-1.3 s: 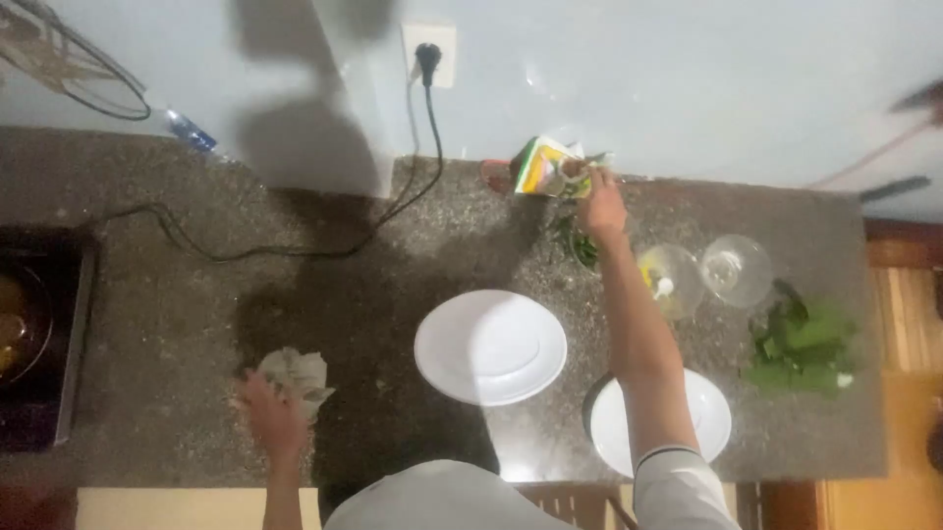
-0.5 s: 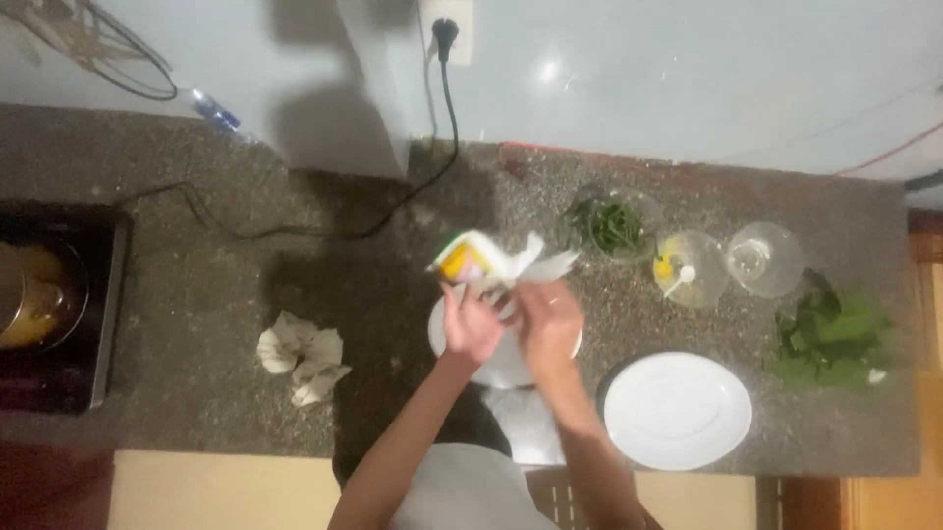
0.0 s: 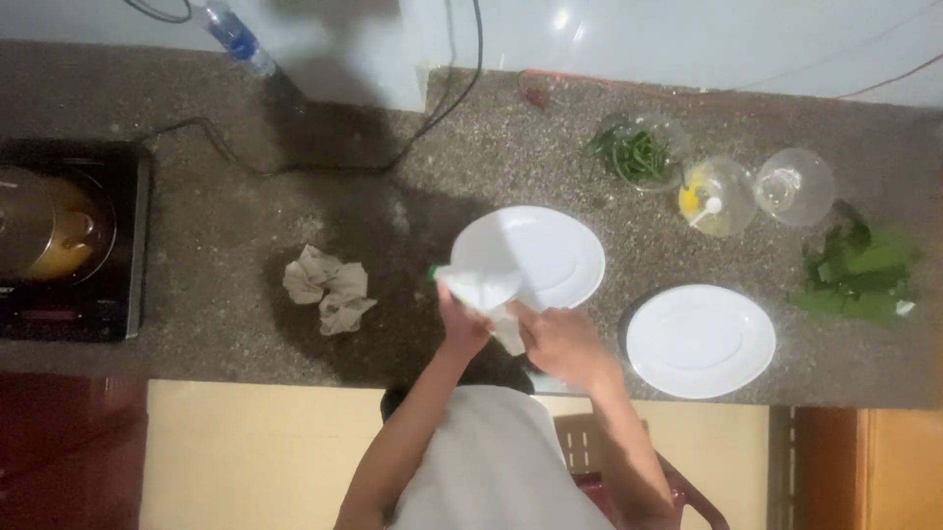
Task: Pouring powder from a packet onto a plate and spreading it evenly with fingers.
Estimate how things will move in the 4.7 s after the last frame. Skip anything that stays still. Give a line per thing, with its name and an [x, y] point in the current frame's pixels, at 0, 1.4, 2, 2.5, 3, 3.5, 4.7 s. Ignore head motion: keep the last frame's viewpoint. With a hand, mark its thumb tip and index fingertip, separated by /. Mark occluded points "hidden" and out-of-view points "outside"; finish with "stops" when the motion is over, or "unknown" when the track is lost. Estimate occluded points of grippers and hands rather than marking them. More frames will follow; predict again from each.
green and yellow powder packet: [479, 291] [450, 292] [464, 267] [488, 240] [477, 230] [440, 236] [480, 243]
white plastic spoon: hidden [501, 321] [504, 299] [522, 273] [536, 268] [532, 264] [517, 270]
left hand: [438, 262]/[472, 249] [406, 269]/[437, 263] [428, 244]/[447, 241] [458, 215]/[469, 218] [435, 210]/[462, 206] [389, 223]/[417, 210] [446, 222]/[461, 212]
right hand: [520, 330]/[514, 313] [505, 322]/[508, 326] [507, 297]/[504, 305] [534, 278]/[529, 284] [564, 277]/[558, 283] [569, 275]/[560, 281] [525, 266]/[516, 279]

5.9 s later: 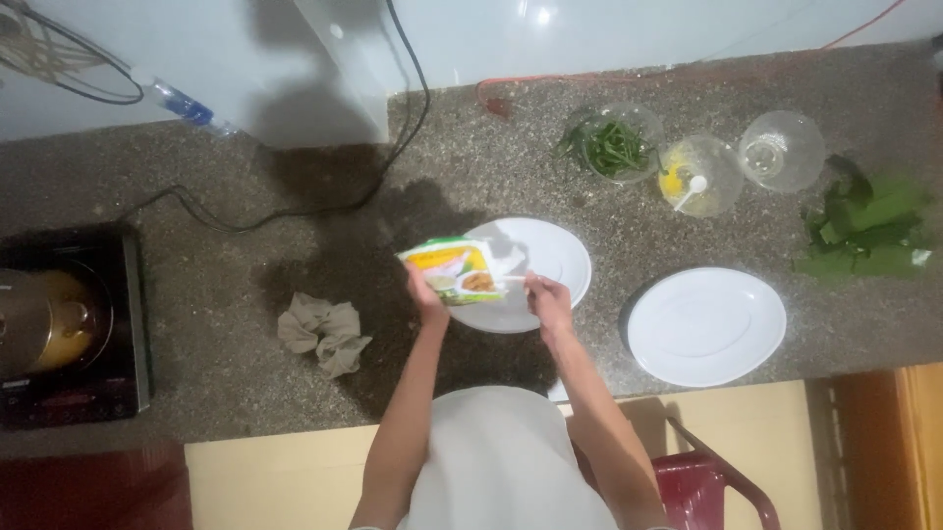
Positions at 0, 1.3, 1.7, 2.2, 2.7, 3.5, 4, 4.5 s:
green and yellow powder packet: [455, 271] [395, 278] [418, 278] [448, 279] [429, 277] [432, 278] [450, 279] [417, 279]
white plastic spoon: [510, 278] [518, 282] [514, 286] [496, 293] [506, 288] [500, 290] [498, 282] [515, 287]
left hand: [413, 261]/[431, 249] [338, 289]/[369, 260] [359, 278]/[388, 254] [393, 268]/[419, 249] [370, 277]/[400, 251] [376, 274]/[403, 251] [391, 271]/[423, 252] [359, 282]/[388, 257]
right hand: [529, 283]/[523, 290] [544, 301]/[539, 301] [562, 293]/[550, 305] [503, 287]/[496, 302] [538, 284]/[530, 300] [535, 289]/[523, 299] [509, 280]/[502, 295] [553, 283]/[545, 301]

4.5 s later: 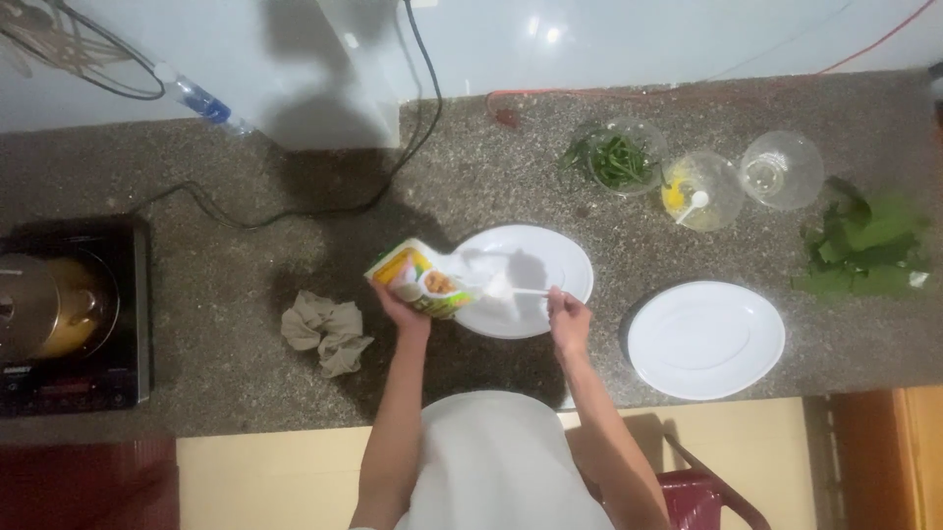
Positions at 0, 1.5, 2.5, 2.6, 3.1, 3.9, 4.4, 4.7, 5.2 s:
green and yellow powder packet: [423, 280] [416, 282] [461, 269] [464, 270] [453, 275] [450, 266] [446, 270] [419, 280] [400, 304]
white plastic spoon: [519, 291] [549, 282] [495, 293] [494, 292] [499, 292] [507, 291] [509, 293] [525, 283] [506, 294]
left hand: [366, 280]/[395, 257] [363, 278]/[389, 258] [426, 244]/[463, 237] [425, 250]/[457, 245] [415, 252]/[443, 243] [419, 245]/[444, 237] [417, 247]/[436, 241] [390, 263]/[411, 256] [358, 286]/[383, 285]
right hand: [555, 289]/[547, 306] [577, 304]/[568, 309] [541, 288]/[534, 304] [514, 297]/[509, 305] [480, 296]/[482, 306] [543, 281]/[538, 302] [551, 282]/[549, 307] [565, 280]/[558, 300] [515, 308]/[517, 311]

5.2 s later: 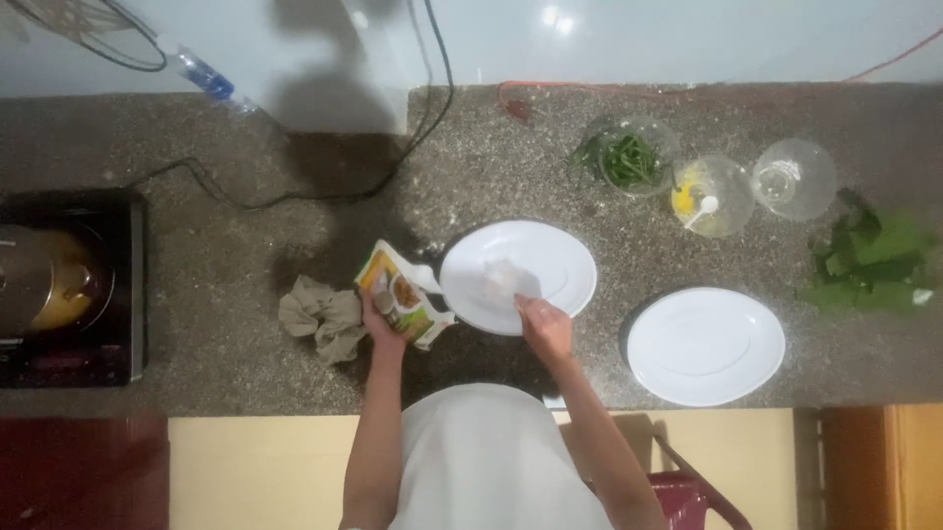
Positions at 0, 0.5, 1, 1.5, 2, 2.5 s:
green and yellow powder packet: [402, 296] [429, 266] [493, 153] [545, 67] [530, 74] [530, 74]
white plastic spoon: [510, 291] [526, 285] [545, 275] [545, 260] [560, 272] [559, 306]
left hand: [362, 277]/[386, 276] [411, 250]/[425, 245] [450, 162]/[480, 130] [509, 74]/[520, 84] [501, 123]/[508, 118] [457, 284]/[445, 282]
right hand: [519, 306]/[520, 309] [562, 298]/[552, 305] [578, 289]/[566, 305] [569, 263]/[558, 278] [587, 283]/[572, 297] [576, 319]/[569, 321]

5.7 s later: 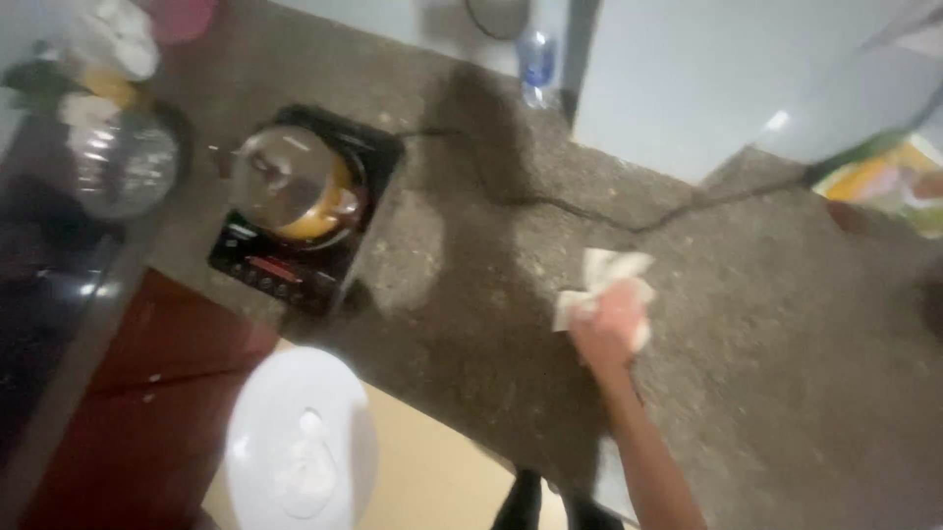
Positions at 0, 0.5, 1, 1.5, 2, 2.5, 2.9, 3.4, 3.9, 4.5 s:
white oval plate: hidden hidden [463, 395] [755, 472] [858, 513] [855, 496] [925, 528] [908, 524] stops
crumpled paper towel: [606, 291] [421, 465] outside outside stops
right hand: [580, 306]/[617, 284] [427, 454]/[427, 460] [775, 529]/[806, 516] outside outside outside outside outside outside outside

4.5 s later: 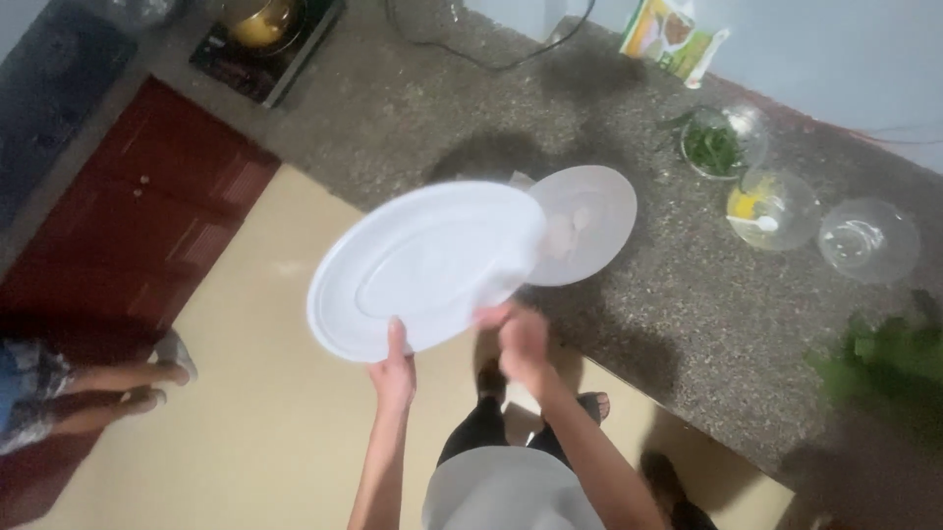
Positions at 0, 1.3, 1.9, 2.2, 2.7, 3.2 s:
white oval plate: [426, 269] [430, 267] [403, 260] [404, 268] [345, 242] [555, 359]
left hand: [389, 312]/[372, 308] [379, 308]/[373, 300] [315, 311]/[339, 289] [340, 303]/[329, 309] [304, 289]/[306, 305] [519, 350]/[505, 357]
right hand: [470, 321]/[467, 285] [377, 307]/[381, 280] [323, 370]/[301, 364] [361, 242]/[363, 211] [369, 364]/[361, 332] [601, 384]/[633, 396]

